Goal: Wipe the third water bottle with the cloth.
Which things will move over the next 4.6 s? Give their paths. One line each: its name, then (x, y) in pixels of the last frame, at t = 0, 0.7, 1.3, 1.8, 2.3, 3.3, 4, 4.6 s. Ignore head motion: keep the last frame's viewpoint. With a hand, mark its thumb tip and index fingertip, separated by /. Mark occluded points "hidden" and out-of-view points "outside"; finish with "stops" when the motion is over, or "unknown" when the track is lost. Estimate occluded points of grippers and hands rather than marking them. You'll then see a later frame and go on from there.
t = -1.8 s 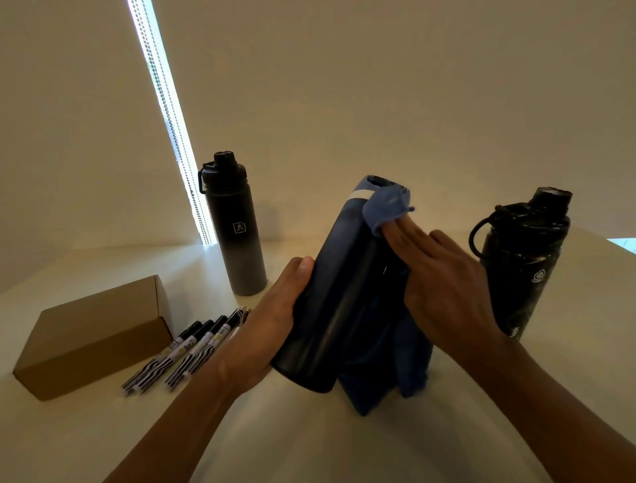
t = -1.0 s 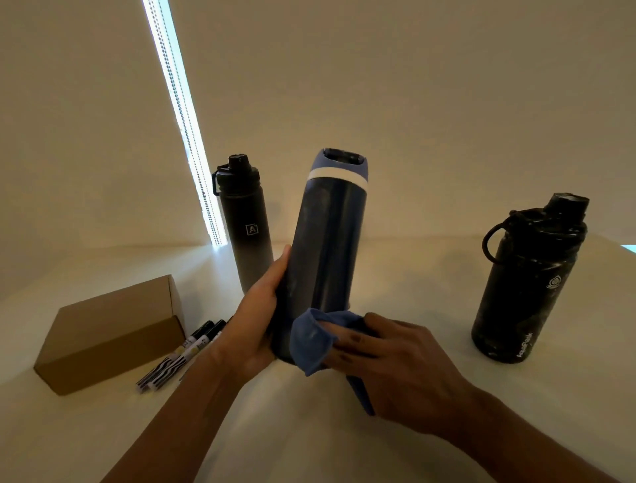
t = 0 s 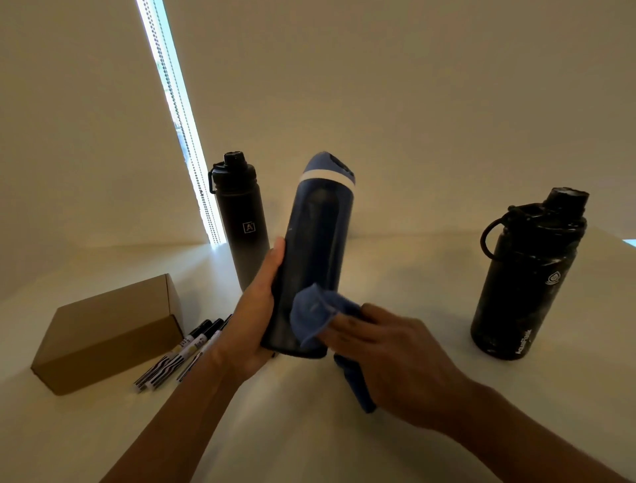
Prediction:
navy water bottle with blue lid and white band: (312, 256) (351, 284) (310, 253) (333, 272) (304, 253) (312, 251) (336, 269) (330, 279)
blue cloth: (326, 324) (400, 314) (327, 330) (372, 310) (296, 329) (301, 343) (347, 308) (359, 306)
left hand: (289, 239)/(307, 256) (318, 264)/(343, 268) (286, 248)/(299, 263) (310, 260)/(323, 268) (309, 249)/(311, 262) (279, 248)/(298, 265) (306, 264)/(332, 279) (304, 258)/(336, 278)
right hand: (348, 364)/(313, 327) (421, 272)/(403, 218) (342, 363)/(316, 331) (375, 272)/(370, 227) (341, 382)/(298, 335) (311, 380)/(290, 332) (353, 313)/(341, 279) (369, 293)/(357, 292)

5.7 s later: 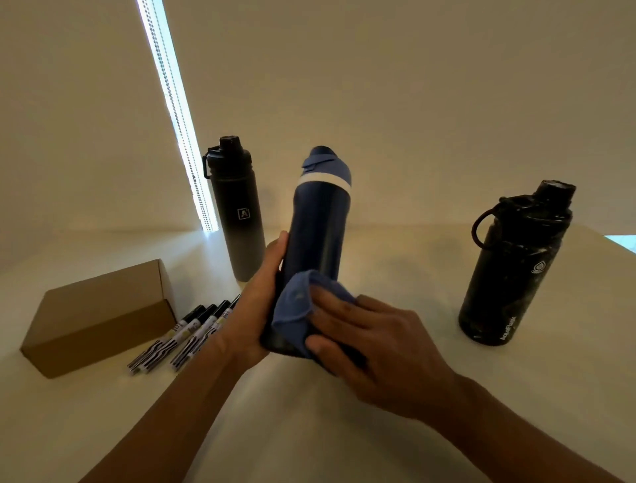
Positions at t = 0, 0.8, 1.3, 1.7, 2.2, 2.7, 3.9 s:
navy water bottle with blue lid and white band: (311, 252) (337, 279) (309, 256) (338, 280) (351, 280) stops
blue cloth: (303, 311) (371, 299) (302, 336) (376, 282) (386, 249) (378, 234) (386, 255)
left hand: (293, 235)/(319, 262) (317, 252)/(323, 246) (292, 235)/(307, 254) (333, 266)/(340, 265) (362, 292)/(331, 251) (362, 291)/(321, 253) (361, 289)/(334, 226)
right hand: (315, 338)/(297, 297) (370, 239)/(367, 204) (311, 371)/(287, 338) (387, 264)/(382, 226) (376, 265)/(381, 230) (377, 261)/(375, 209) (396, 269)/(373, 246)

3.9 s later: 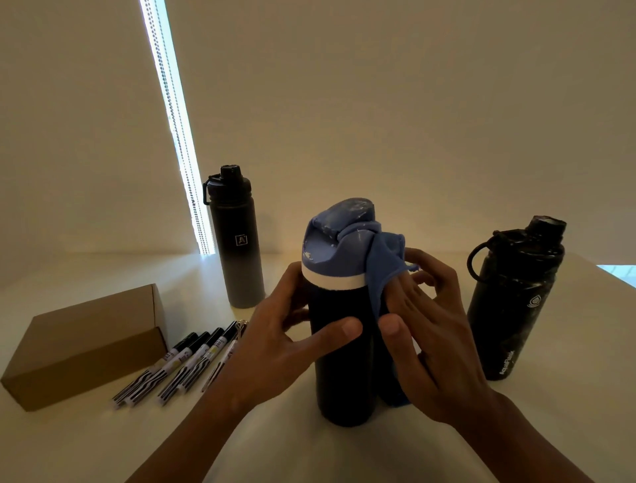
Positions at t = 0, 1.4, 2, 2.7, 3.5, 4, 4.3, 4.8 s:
navy water bottle with blue lid and white band: (344, 313) (352, 307) (345, 313) (304, 300) (310, 298) (315, 298) (318, 298) (320, 295)
blue cloth: (383, 289) (389, 270) (381, 266) (347, 310) (365, 310) (368, 317) (371, 322) (365, 324)
left hand: (358, 325)/(331, 259) (342, 325)/(321, 275) (357, 326)/(327, 256) (314, 312)/(292, 257) (324, 317)/(289, 261) (327, 320)/(295, 258) (327, 326)/(301, 262) (327, 327)/(304, 262)
right hand: (392, 304)/(369, 279) (388, 298)/(382, 240) (381, 305)/(363, 254) (358, 313)/(337, 271) (391, 297)/(378, 247) (392, 281)/(381, 252) (378, 291)/(370, 248) (363, 302)/(356, 283)

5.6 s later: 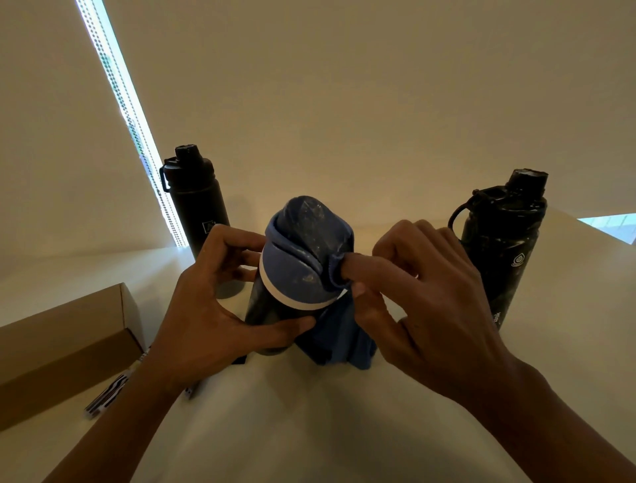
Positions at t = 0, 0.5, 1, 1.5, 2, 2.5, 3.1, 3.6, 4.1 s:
navy water bottle with blue lid and white band: (294, 280) (279, 270) (289, 269) (298, 273) (266, 267) (256, 272) (250, 276) (255, 274) (262, 281)
blue cloth: (338, 324) (356, 307) (346, 300) (351, 306) (349, 305) (364, 316) (342, 339) (338, 330) (328, 298)
left hand: (302, 325)/(267, 244) (290, 305)/(251, 235) (299, 305)/(267, 231) (305, 315)/(274, 237) (284, 278)/(229, 230) (280, 287)/(227, 226) (281, 285)/(218, 228) (255, 296)/(231, 236) (273, 297)/(244, 235)
right hand: (364, 275)/(352, 264) (398, 235)/(385, 236) (382, 249)/(368, 232) (386, 246)/(366, 250) (396, 234)/(374, 232) (388, 239)/(375, 235) (343, 339)/(357, 307) (353, 293)/(350, 292) (350, 233)/(340, 216)

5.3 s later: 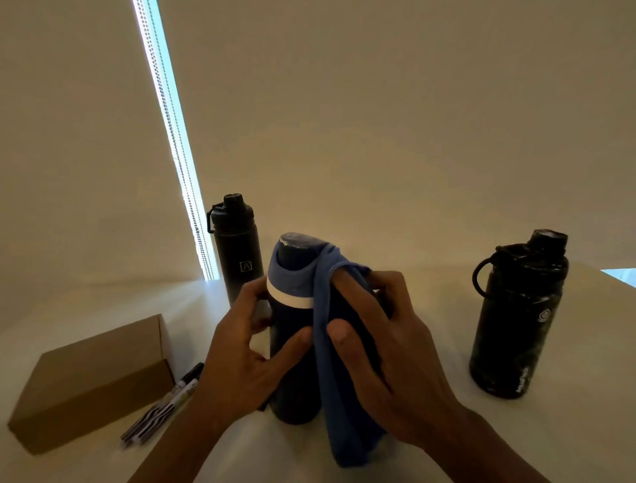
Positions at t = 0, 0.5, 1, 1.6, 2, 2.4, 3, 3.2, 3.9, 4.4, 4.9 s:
navy water bottle with blue lid and white band: (297, 326) (299, 325) (307, 328) (306, 329) (312, 330) (311, 336) (308, 311) (302, 309) (310, 310) (310, 310) (302, 313)
blue cloth: (343, 359) (347, 358) (365, 353) (379, 356) (384, 362) (387, 363) (375, 376) (376, 366) (394, 359) (401, 365) (386, 372)
left hand: (308, 331)/(287, 283) (309, 331)/(283, 274) (316, 341)/(293, 275) (312, 344)/(285, 271) (302, 328)/(292, 269) (311, 335)/(294, 277) (312, 344)/(282, 274) (316, 336)/(279, 270) (319, 342)/(288, 272) (319, 348)/(294, 272) (314, 348)/(290, 275)
right hand: (341, 319)/(335, 267) (350, 302)/(335, 280) (366, 287)/(353, 272) (379, 289)/(362, 264) (391, 283)/(371, 261) (393, 282)/(373, 264) (364, 307)/(350, 269) (369, 302)/(367, 268) (394, 285)/(383, 268) (398, 289)/(386, 269) (377, 319)/(368, 277)

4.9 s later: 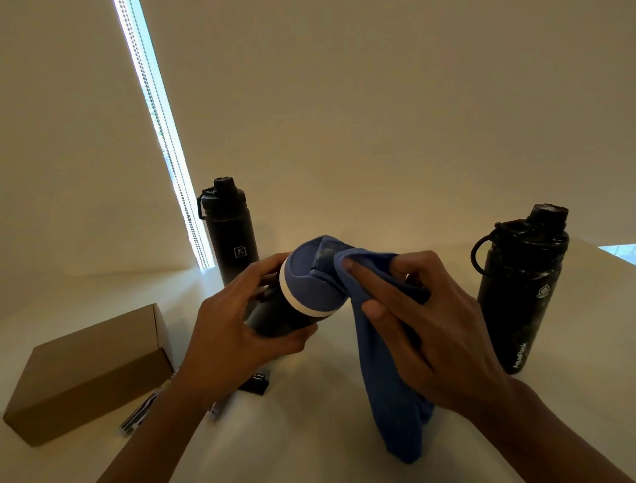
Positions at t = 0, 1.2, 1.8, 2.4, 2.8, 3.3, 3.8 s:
navy water bottle with blue lid and white band: (298, 298) (309, 308) (298, 294) (313, 297) (317, 296) (310, 291) (316, 292)
blue cloth: (385, 354) (390, 360) (389, 352) (388, 356) (399, 358) (390, 354) (401, 357)
left hand: (311, 332)/(284, 260) (314, 350)/(294, 280) (312, 334)/(284, 261) (326, 342)/(300, 260) (330, 338)/(298, 266) (334, 328)/(288, 268) (332, 329)/(287, 257)
right hand: (375, 300)/(365, 258) (379, 301)/(356, 269) (364, 322)/(344, 293) (376, 295)/(376, 269) (383, 299)/(398, 277) (395, 283)/(379, 276) (395, 280)/(384, 269)

